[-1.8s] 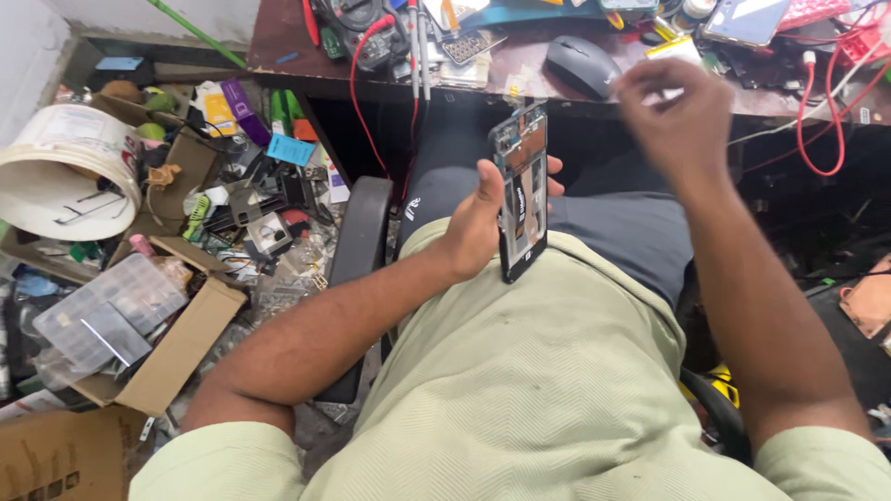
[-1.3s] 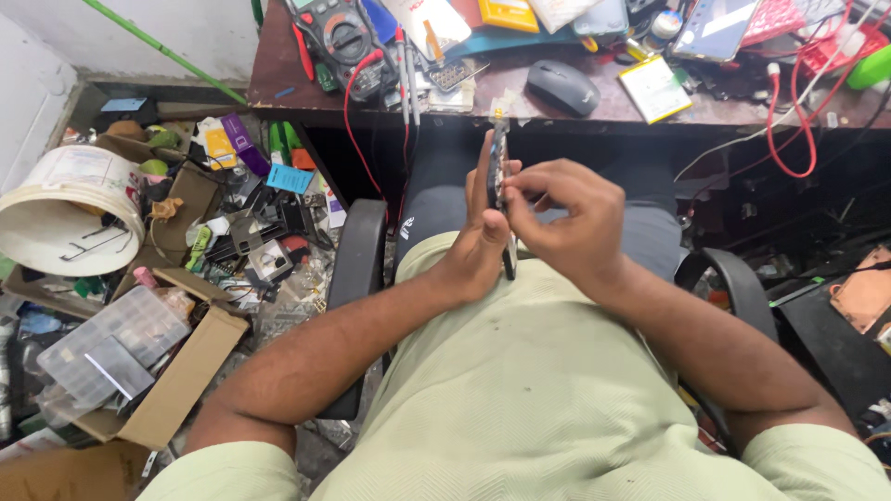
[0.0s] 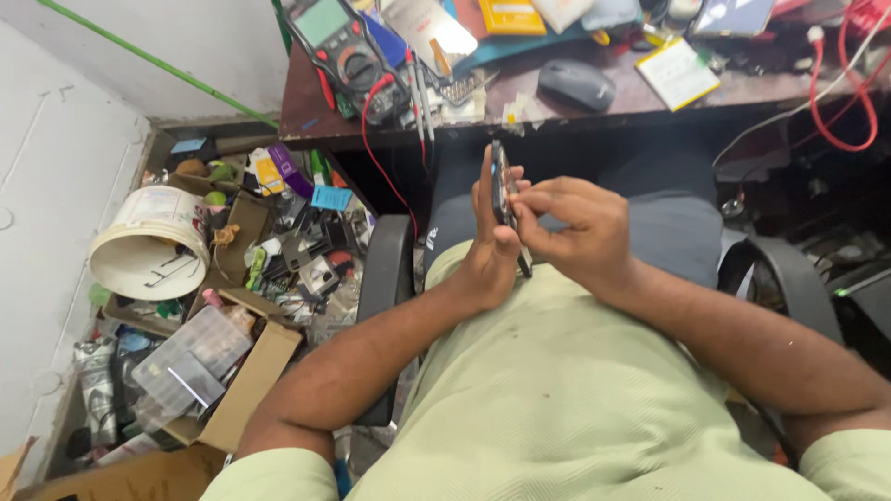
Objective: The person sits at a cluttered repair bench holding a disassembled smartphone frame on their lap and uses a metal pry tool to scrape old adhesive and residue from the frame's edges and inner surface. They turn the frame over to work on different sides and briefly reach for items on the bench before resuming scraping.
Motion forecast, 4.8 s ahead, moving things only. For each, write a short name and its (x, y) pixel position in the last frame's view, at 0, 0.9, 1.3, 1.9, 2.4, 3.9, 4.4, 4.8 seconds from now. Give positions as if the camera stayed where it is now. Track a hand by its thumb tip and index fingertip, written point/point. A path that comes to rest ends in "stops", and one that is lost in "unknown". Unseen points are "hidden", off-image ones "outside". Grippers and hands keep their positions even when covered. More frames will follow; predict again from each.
disassembled smartphone frame: (505, 202) (459, 177) (473, 152) (489, 135) (499, 132) (518, 110) (526, 110) (540, 67)
phone display with yellow backing: hidden hidden hidden (473, 167) (465, 164) (436, 172) (429, 169) (462, 211)
left hand: (499, 239)/(486, 157) (397, 186)/(462, 129) (452, 165)/(438, 101) (453, 152)/(432, 104) (434, 143)/(439, 111) (391, 150)/(428, 134) (383, 153)/(416, 132) (480, 218)/(480, 173)
right hand: (520, 207)/(521, 194) (488, 256)/(492, 205) (516, 217)/(510, 186) (548, 179)/(546, 137) (551, 156)/(535, 143) (540, 197)/(566, 113) (525, 214)/(564, 117) (511, 153)/(569, 69)

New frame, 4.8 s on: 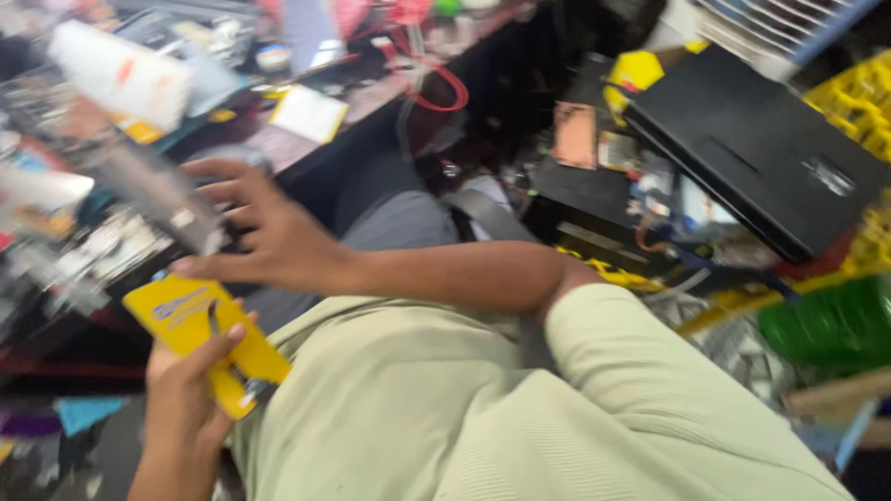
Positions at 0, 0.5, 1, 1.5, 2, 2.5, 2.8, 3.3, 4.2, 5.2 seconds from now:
disassembled smartphone frame: (150, 185) (242, 157) (268, 160) (285, 162) (265, 195) (275, 228) (235, 251) (246, 248) (245, 236) (276, 256)
phone display with yellow backing: (209, 341) (241, 316) (36, 201) (56, 181) (71, 186) (42, 172) stops
white phone battery with yellow edges: (308, 114) (308, 114) (308, 114) (308, 114) (308, 114) (308, 114) (308, 114) (308, 114) (281, 124) (287, 122)
left hand: (233, 334)/(205, 292) (217, 294)/(221, 278) (37, 183)/outside (108, 203)/outside (129, 209)/(47, 179) (44, 182)/(104, 168) (59, 249)/(142, 190) (135, 248)/(211, 205) (136, 222)/(222, 191) (197, 250)/(254, 211)
right hand: (185, 276)/(190, 168) (212, 154)/(228, 74) unknown

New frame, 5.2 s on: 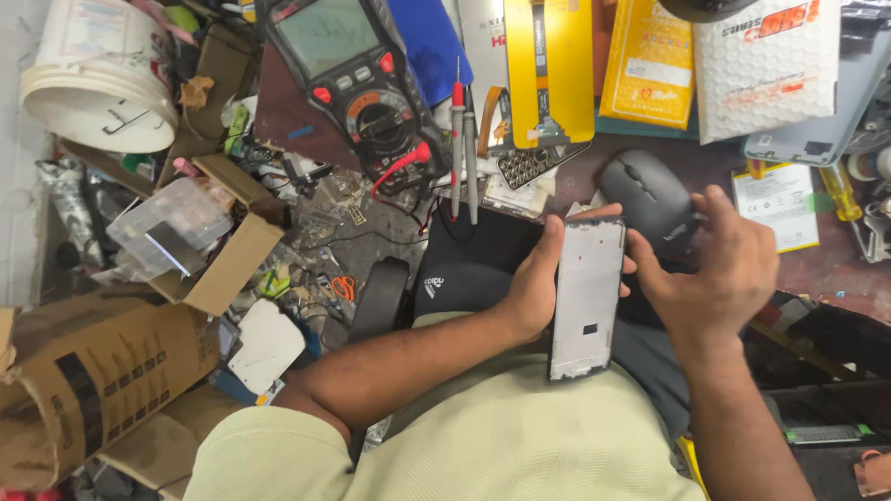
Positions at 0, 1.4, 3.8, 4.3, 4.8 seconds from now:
disassembled smartphone frame: (586, 299) (547, 283) (561, 281) (557, 278) (552, 284)
white phone battery with yellow edges: (777, 206) (706, 198) stops
white bubble-wrap pouch with orange print: (766, 63) (766, 63) (880, 81) hidden hidden
grey-blue phone back cover: (821, 118) (821, 118) (795, 78) hidden hidden
curved metal tweezers: hidden hidden hidden (770, 61) (815, 150)
left hand: (548, 221)/(618, 212) (505, 255)/(559, 221) (517, 241)/(582, 211) (506, 227)/(577, 206) (481, 195)/(565, 173)
right hand: (644, 234)/(713, 195) (662, 241)/(721, 213) (859, 53)/outside unknown

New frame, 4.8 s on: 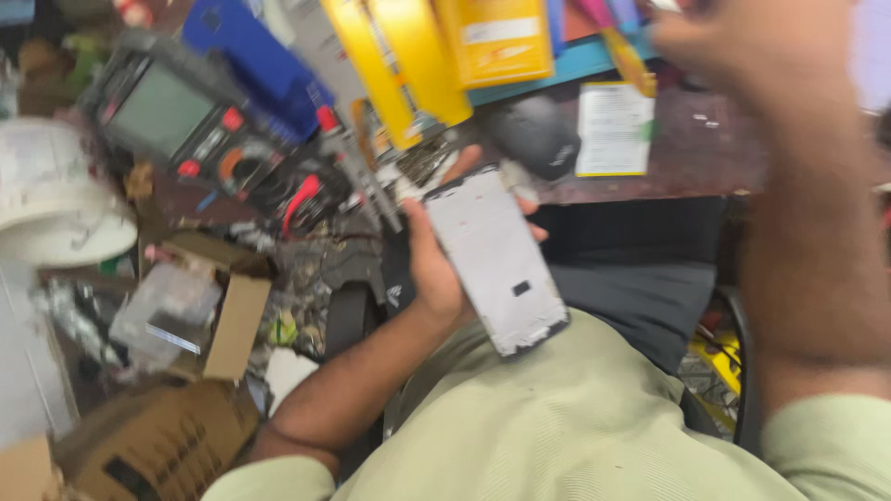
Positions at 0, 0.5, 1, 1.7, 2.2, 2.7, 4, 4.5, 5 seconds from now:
disassembled smartphone frame: (496, 262) (522, 292) (548, 352) (547, 348) (553, 357) (557, 364) (558, 372) stops
curved metal tweezers: (698, 47) (771, 121) (699, 294) (684, 300) (667, 309) (633, 356) (616, 359) (621, 356) (633, 356)
left hand: (397, 202)/(474, 150) (429, 217)/(527, 187) (472, 276)/(569, 266) (476, 282)/(576, 273) (493, 276)/(587, 274) (514, 286)/(591, 275) (523, 293)/(601, 298) (522, 298)/(604, 295) (519, 304)/(607, 300)
right hand: (637, 10)/(678, 17) (738, 110)/(728, 85) (649, 293)/(659, 286) (652, 297)/(653, 279) (628, 320)/(637, 295) (578, 349)/(588, 317) (564, 343)/(580, 326) (569, 351)/(581, 326) (567, 361)/(581, 333)

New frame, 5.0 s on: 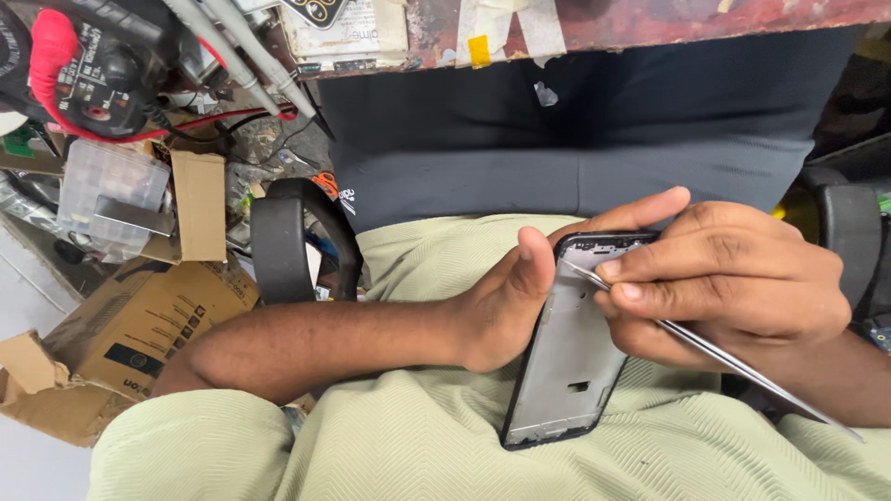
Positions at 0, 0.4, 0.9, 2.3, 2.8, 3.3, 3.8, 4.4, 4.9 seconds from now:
disassembled smartphone frame: (574, 341) (577, 342) (580, 344) (574, 341) (574, 341) (574, 340) (574, 340) (575, 340) (585, 322)
curved metal tweezers: (710, 348) (656, 361) (664, 360) (701, 350) (701, 348) (704, 346) (706, 346) (709, 346) (754, 363)
left hand: (520, 243)/(656, 212) (521, 248)/(660, 220) (529, 250)/(660, 225) (529, 254)/(663, 225) (531, 250)/(665, 224) (533, 250)/(667, 221) (532, 255)/(661, 223) (532, 246)/(665, 222) (515, 231)/(642, 198)
right hand: (585, 308)/(615, 280) (585, 301)/(601, 286) (584, 307)/(615, 288) (589, 285)/(623, 275) (598, 289)/(633, 275) (597, 292)/(631, 278) (590, 302)/(628, 282) (596, 301)/(631, 288) (645, 347)/(687, 307)

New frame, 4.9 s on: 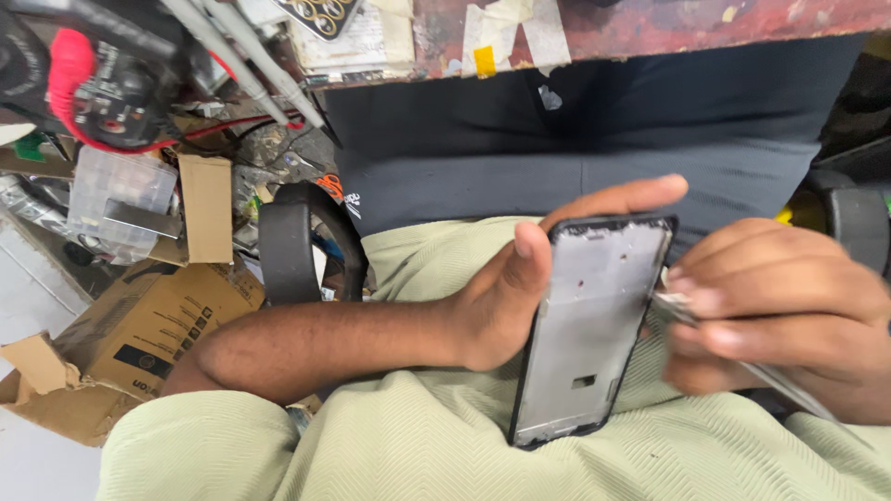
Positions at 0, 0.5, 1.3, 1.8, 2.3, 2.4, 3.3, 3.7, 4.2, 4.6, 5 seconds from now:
disassembled smartphone frame: (590, 328) (602, 229) (595, 245) (615, 230) (609, 234) (604, 233) (620, 216) (612, 222) (609, 213) (605, 215) (617, 208)
curved metal tweezers: (759, 370) (745, 334) (728, 338) (725, 339) (720, 352) (720, 352) (734, 326) (733, 327) (742, 318) (745, 322) (757, 309)
left hand: (521, 240)/(647, 204) (530, 179)/(549, 119) (498, 184)/(537, 134) (532, 167)/(554, 112) (521, 152)/(534, 132) (524, 156)/(532, 136) (533, 148)/(537, 129) (540, 137)/(530, 140) (536, 127)/(521, 139) (534, 128)/(521, 131) (547, 129)/(527, 102)
right hand: (650, 353)/(692, 315) (619, 241)/(628, 230) (619, 246)/(625, 224) (628, 240)/(631, 228) (616, 240)/(621, 233) (613, 245)/(618, 240) (632, 220)/(643, 216) (625, 228)/(629, 214) (624, 221)/(627, 208) (622, 229)/(623, 212) (629, 212)/(630, 196)

